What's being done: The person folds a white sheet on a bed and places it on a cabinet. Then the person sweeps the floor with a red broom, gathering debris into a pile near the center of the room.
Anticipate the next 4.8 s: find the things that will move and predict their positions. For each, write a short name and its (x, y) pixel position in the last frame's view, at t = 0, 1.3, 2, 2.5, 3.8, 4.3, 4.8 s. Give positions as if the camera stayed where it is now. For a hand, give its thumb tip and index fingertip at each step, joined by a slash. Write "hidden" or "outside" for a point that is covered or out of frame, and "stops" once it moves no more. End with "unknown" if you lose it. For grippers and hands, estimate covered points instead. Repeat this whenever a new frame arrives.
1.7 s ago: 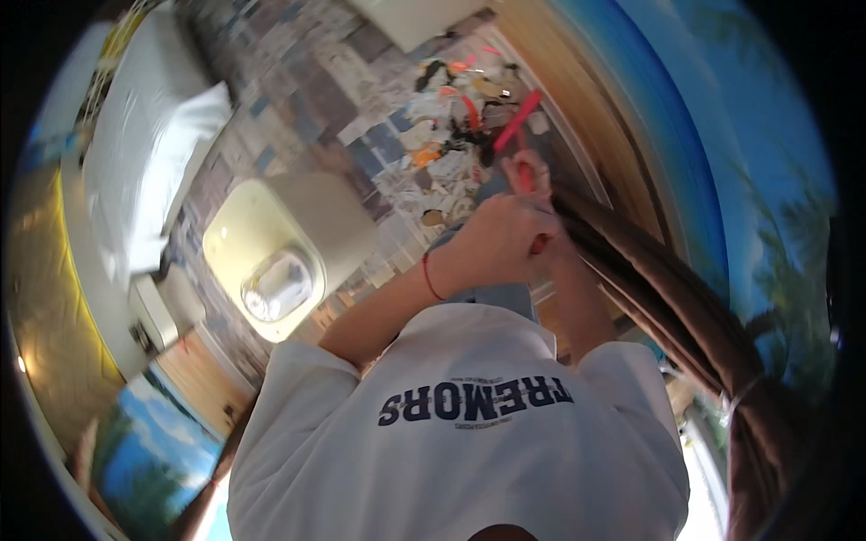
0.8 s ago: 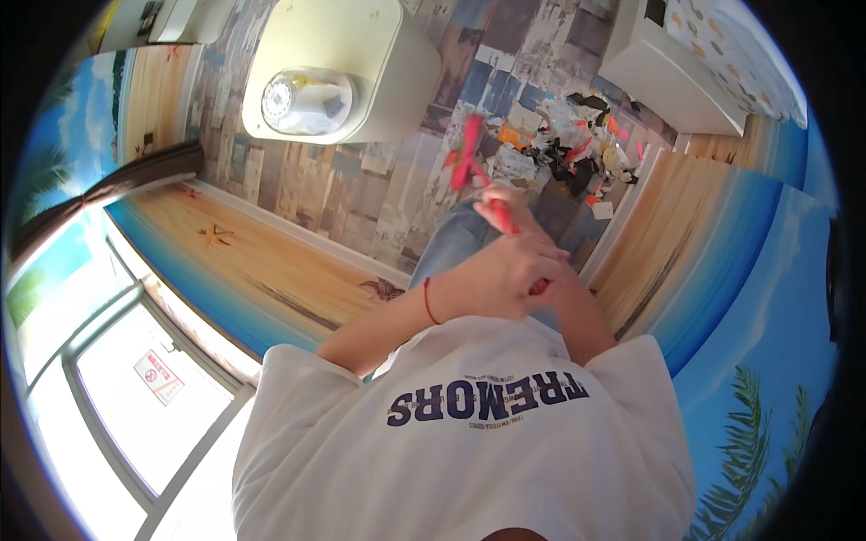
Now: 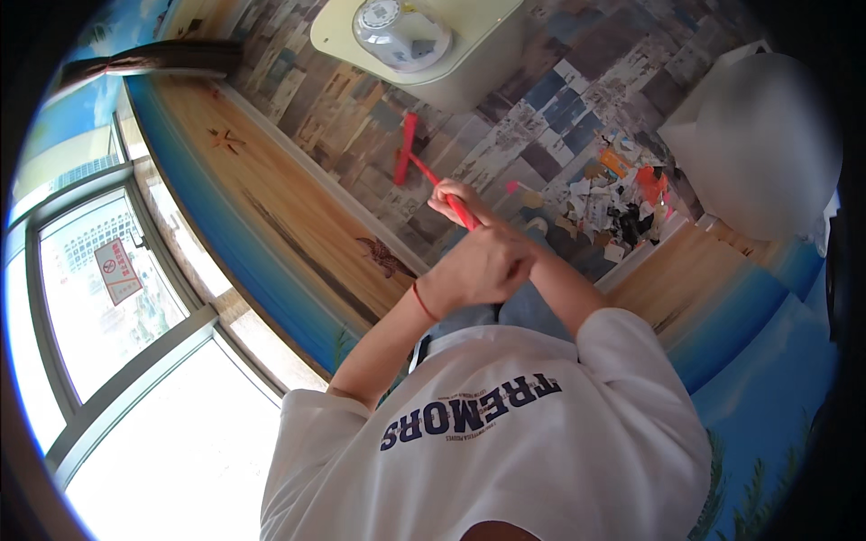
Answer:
red broom: (433, 180) (449, 182) (564, 203) (506, 218) (608, 90) (727, 158) (732, 125)
pile of paper and wrapper debris: (616, 200) (616, 200) (616, 200) (616, 200) (616, 200) (684, 187) (674, 195)
left hand: (526, 267)/(515, 270) (515, 338)/(508, 332) (574, 372)/(560, 369) (570, 342)/(554, 339) (695, 190)/(682, 186) (773, 234)/(762, 224) (783, 231)/(775, 216)
right hand: (429, 202)/(444, 203) (460, 205)/(463, 214) (547, 224)/(560, 234) (497, 252)/(510, 251) (570, 114)/(583, 121) (694, 176)/(702, 185) (693, 133)/(698, 143)

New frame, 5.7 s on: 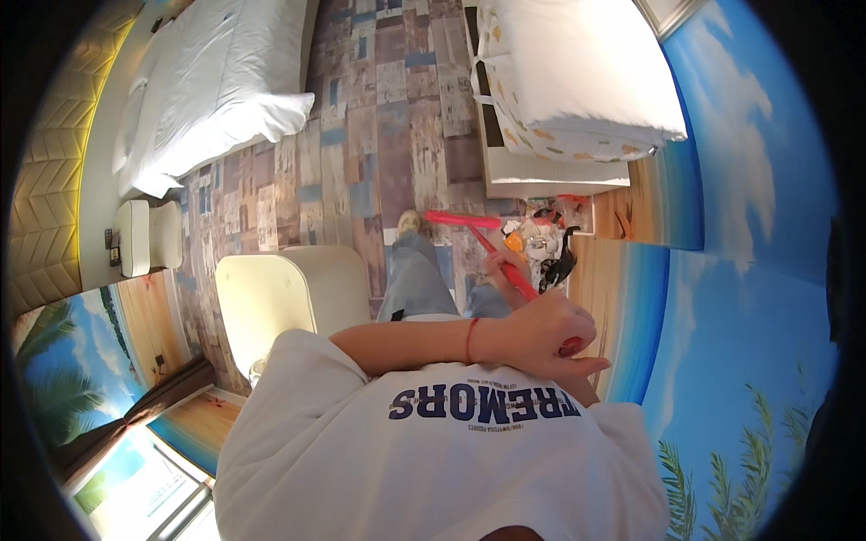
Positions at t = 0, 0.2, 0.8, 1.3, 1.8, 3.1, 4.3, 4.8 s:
red broom: (490, 250) (432, 188) (402, 89) (386, 70) (397, 86) (379, 53) (425, 97) (412, 213)
left hand: (590, 364)/(560, 350) (530, 289)/(499, 279) (396, 127)/(385, 129) (368, 121)/(355, 118) (374, 145)/(363, 140) (383, 72)/(368, 76) (350, 90)/(344, 81) (320, 179)/(324, 163)
right hand: (486, 263)/(493, 264) (437, 211)/(446, 218) (419, 107)/(415, 110) (381, 101)/(389, 102) (400, 109)/(402, 117) (378, 86)/(382, 86) (408, 133)/(412, 135) (383, 230)/(390, 234)

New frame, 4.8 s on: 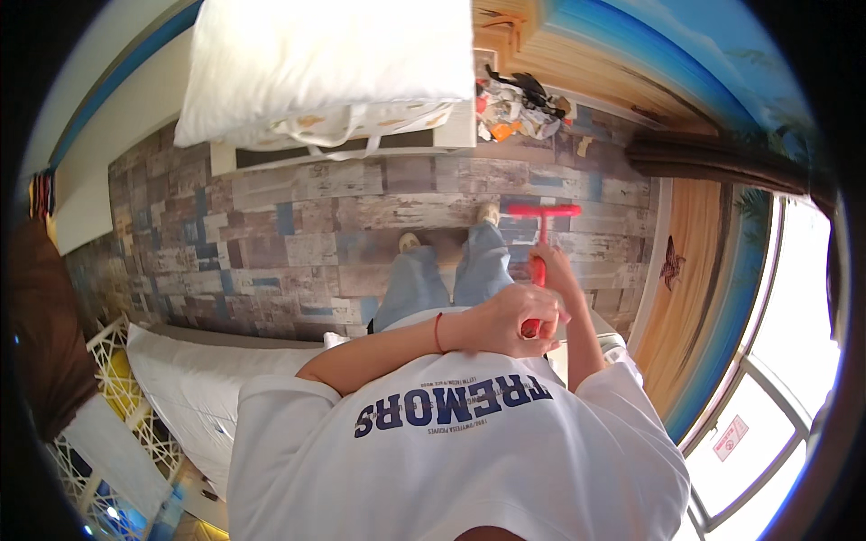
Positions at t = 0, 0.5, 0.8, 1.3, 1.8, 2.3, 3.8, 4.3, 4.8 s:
red broom: (543, 241) (579, 165) (585, 107) (640, 138) (596, 90) (571, 46) (653, 189) (604, 107) (631, 97)
pile of paper and wrapper debris: (518, 107) (518, 107) (559, 91) (654, 70) (611, 57) (590, 26) (629, 103) (613, 67) (630, 55)
left hand: (553, 339)/(533, 336) (626, 185)/(609, 185) (643, 150)/(634, 150) (665, 133)/(660, 139) (605, 81)/(591, 88) (597, 31)/(579, 21) (656, 181)/(650, 185) (649, 124)/(642, 135) (697, 165)/(690, 157)
right hand: (525, 268)/(530, 262) (539, 171)/(535, 170) (533, 108)/(541, 118) (598, 150)/(601, 148) (540, 94)/(548, 101) (507, 40)/(514, 55) (613, 188)/(617, 188) (542, 128)/(542, 122) (571, 141)/(576, 131)

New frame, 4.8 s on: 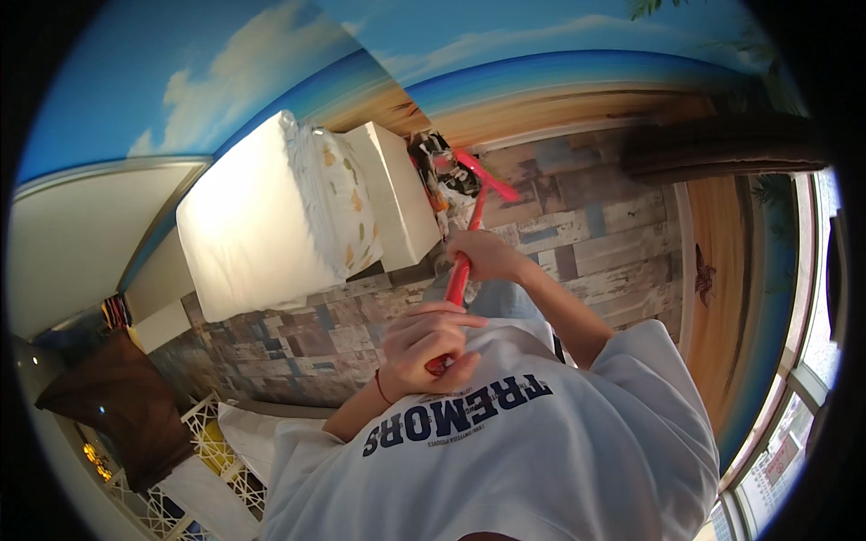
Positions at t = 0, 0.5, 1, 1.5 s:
red broom: (475, 220) (484, 261) (404, 204) (380, 155)
pile of paper and wrapper debris: (447, 176) (375, 211) (328, 199) (327, 176)
left hand: (480, 349)/(455, 351) (444, 276)/(448, 289) (392, 130)/(380, 172) (361, 69)/(350, 111)
right hand: (453, 272)/(457, 258) (475, 266)/(477, 264) (405, 164)/(409, 167) (386, 119)/(390, 121)

